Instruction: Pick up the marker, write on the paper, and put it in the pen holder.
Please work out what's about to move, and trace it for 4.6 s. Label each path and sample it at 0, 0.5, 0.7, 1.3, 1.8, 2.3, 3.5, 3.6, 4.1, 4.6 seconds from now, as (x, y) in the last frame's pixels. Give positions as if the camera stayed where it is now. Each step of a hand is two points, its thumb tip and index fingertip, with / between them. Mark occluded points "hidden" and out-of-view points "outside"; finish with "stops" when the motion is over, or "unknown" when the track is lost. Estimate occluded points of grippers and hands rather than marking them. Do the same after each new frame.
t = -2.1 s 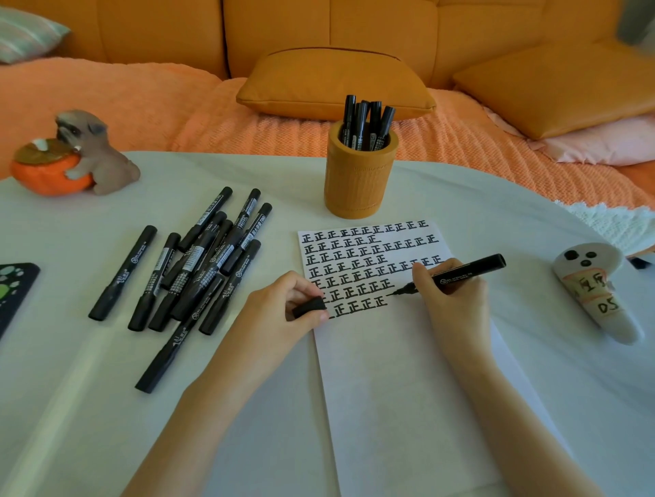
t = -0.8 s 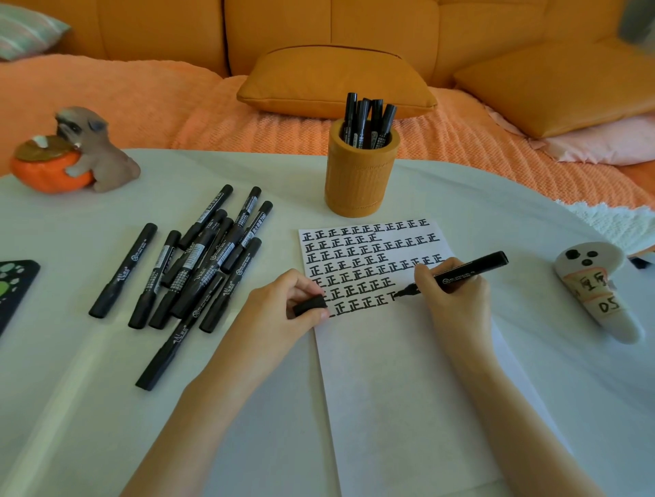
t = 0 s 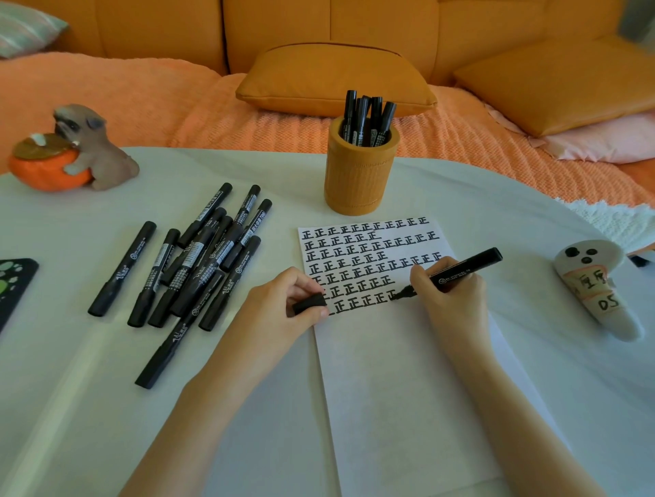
black marker: (448, 274) (446, 274) (451, 273) (465, 271) (434, 267) (391, 277) (354, 251) (351, 250) (401, 117) (378, 105)
left hand: (329, 310)/(323, 295) (329, 309)/(323, 295) (329, 308)/(323, 294) (329, 309)/(324, 294) (344, 297)/(338, 275) (363, 306)/(349, 290) (331, 263)/(331, 258) (328, 261)/(330, 258) (306, 260)/(315, 256) (276, 263)/(284, 254)
right hand: (417, 269)/(427, 290) (414, 269)/(424, 291) (419, 271)/(430, 290) (428, 256)/(439, 282) (412, 238)/(425, 271) (378, 253)/(397, 284) (375, 237)/(385, 284) (356, 253)/(367, 250) (391, 126)/(394, 118) (376, 112)/(386, 60)

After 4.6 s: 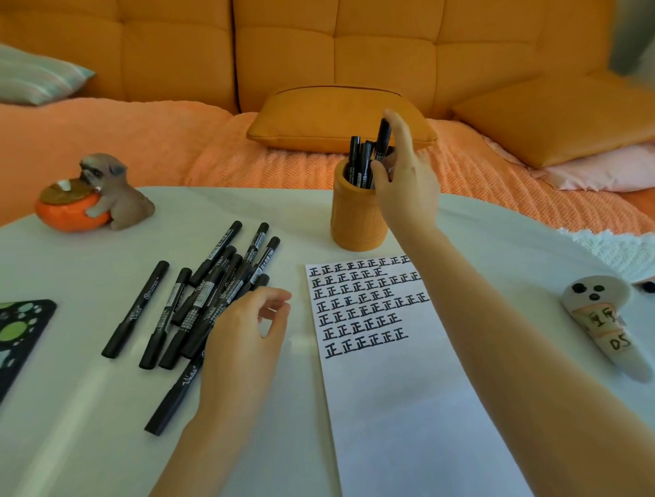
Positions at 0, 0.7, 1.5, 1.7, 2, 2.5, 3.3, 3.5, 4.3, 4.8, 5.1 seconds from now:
black marker: (381, 152) (377, 166) hidden hidden hidden hidden hidden hidden hidden hidden hidden
black marker: (258, 284) (261, 313) (350, 324) (360, 322) (367, 325) (385, 330) (472, 312) stops
left hand: (285, 304)/(292, 294) (262, 326)/(271, 301) (342, 338)/(341, 316) (339, 327)/(345, 350) (354, 326)/(364, 342) (365, 343)/(364, 334) (353, 376)/(355, 361) stops
right hand: (379, 157)/(387, 112) (379, 246)/(376, 224) (376, 283)/(365, 303) (372, 283)/(372, 313) (356, 297)/(367, 333) (391, 296)/(367, 294) (435, 293)/(449, 319) (436, 296)/(447, 320) (432, 297)/(444, 320) (437, 297)/(445, 318) (436, 304)/(445, 321)

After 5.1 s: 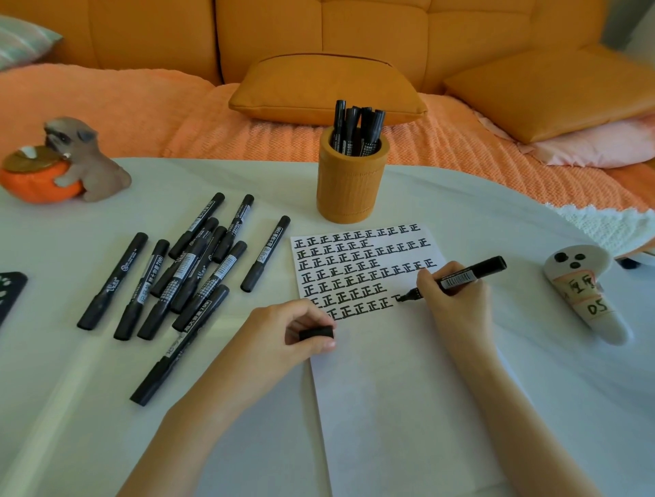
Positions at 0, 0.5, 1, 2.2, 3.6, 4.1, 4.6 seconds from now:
black marker: (452, 280) (455, 279) (456, 279) (451, 281) (407, 282) (378, 289) (367, 281)
left hand: (337, 343)/(339, 327) (337, 342)/(338, 327) (336, 342)/(337, 328) (336, 343)/(337, 328) (341, 315)/(333, 297) (350, 316)/(342, 301) (342, 300)/(336, 289)
right hand: (422, 273)/(430, 290) (424, 271)/(432, 290) (425, 271)/(434, 289) (418, 276)/(429, 295) (380, 256)/(405, 289) (360, 269)/(379, 297) (349, 249)/(364, 294)

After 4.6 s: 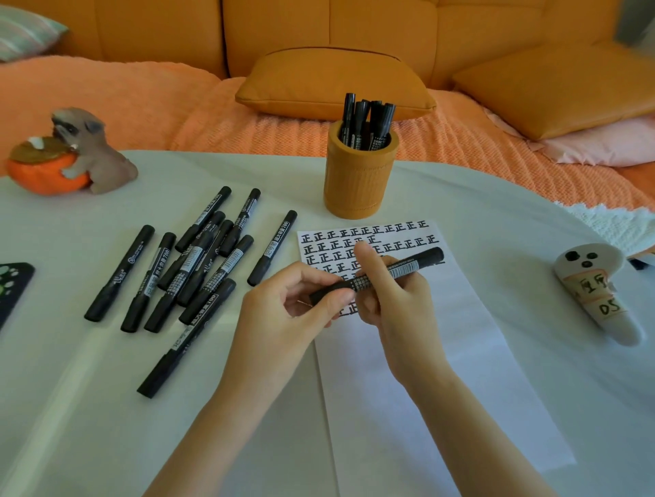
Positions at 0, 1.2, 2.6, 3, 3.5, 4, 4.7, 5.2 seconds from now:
black marker: (377, 277) (391, 90) (373, 121) hidden hidden hidden hidden hidden
black marker: (272, 248) (272, 248) (353, 248) (360, 264) (362, 267) (364, 269) (482, 262) (477, 270)
left hand: (352, 295)/(345, 283) (278, 275)/(283, 250) (324, 283)/(327, 249) (338, 285)/(353, 275) (349, 279)/(360, 293) (360, 287)/(363, 295) (337, 307)/(329, 289) (331, 312)/(336, 299)
right hand: (359, 244)/(373, 289) (392, 89)/(442, 30) (349, 234)/(356, 250) (348, 250)/(354, 269) (345, 258)/(346, 276) (353, 259)/(351, 271) (445, 243)/(441, 260) (439, 259)/(443, 282)

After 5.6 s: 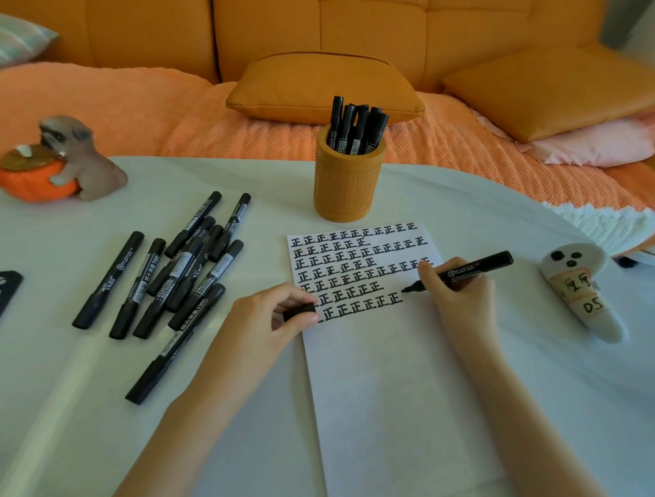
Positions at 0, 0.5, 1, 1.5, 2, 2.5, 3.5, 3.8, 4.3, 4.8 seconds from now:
black marker: (458, 273) (461, 272) (461, 273) (464, 272) (463, 272) (458, 273) (459, 273) (467, 272) (470, 267) (411, 275)
left hand: (318, 316)/(322, 304) (319, 316)/(323, 303) (318, 316)/(322, 304) (318, 316)/(322, 304) (318, 316)/(322, 305) (318, 316)/(322, 305) (318, 317)/(322, 305) (319, 316)/(323, 305) (323, 303)/(326, 291) (340, 309)/(332, 292)
right hand: (422, 263)/(428, 284) (427, 263)/(433, 283) (428, 269)/(434, 287) (431, 270)/(436, 288) (432, 267)/(438, 288) (424, 266)/(429, 289) (426, 271)/(437, 291) (435, 272)/(442, 288) (432, 245)/(437, 269) (385, 253)/(406, 283)

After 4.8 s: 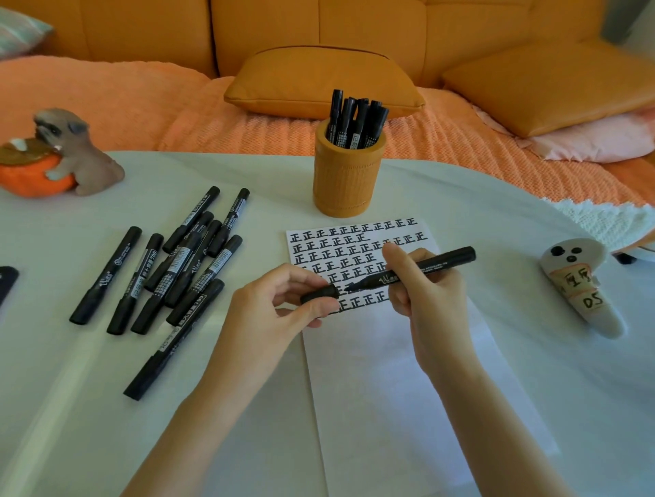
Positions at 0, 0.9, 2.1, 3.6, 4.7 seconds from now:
black marker: (411, 270) (376, 277) (374, 148) (357, 118) hidden
black marker: (175, 338) (175, 338) (175, 338) (164, 342) (298, 267)
left hand: (340, 304)/(332, 287) (346, 302)/(340, 290) (262, 270)/(272, 262) (216, 304)/(230, 275) (297, 291)/(303, 294)
right hand: (385, 247)/(406, 278) (356, 261)/(375, 286) (367, 149)/(393, 113) (339, 217)/(330, 201) (340, 241)/(331, 261)

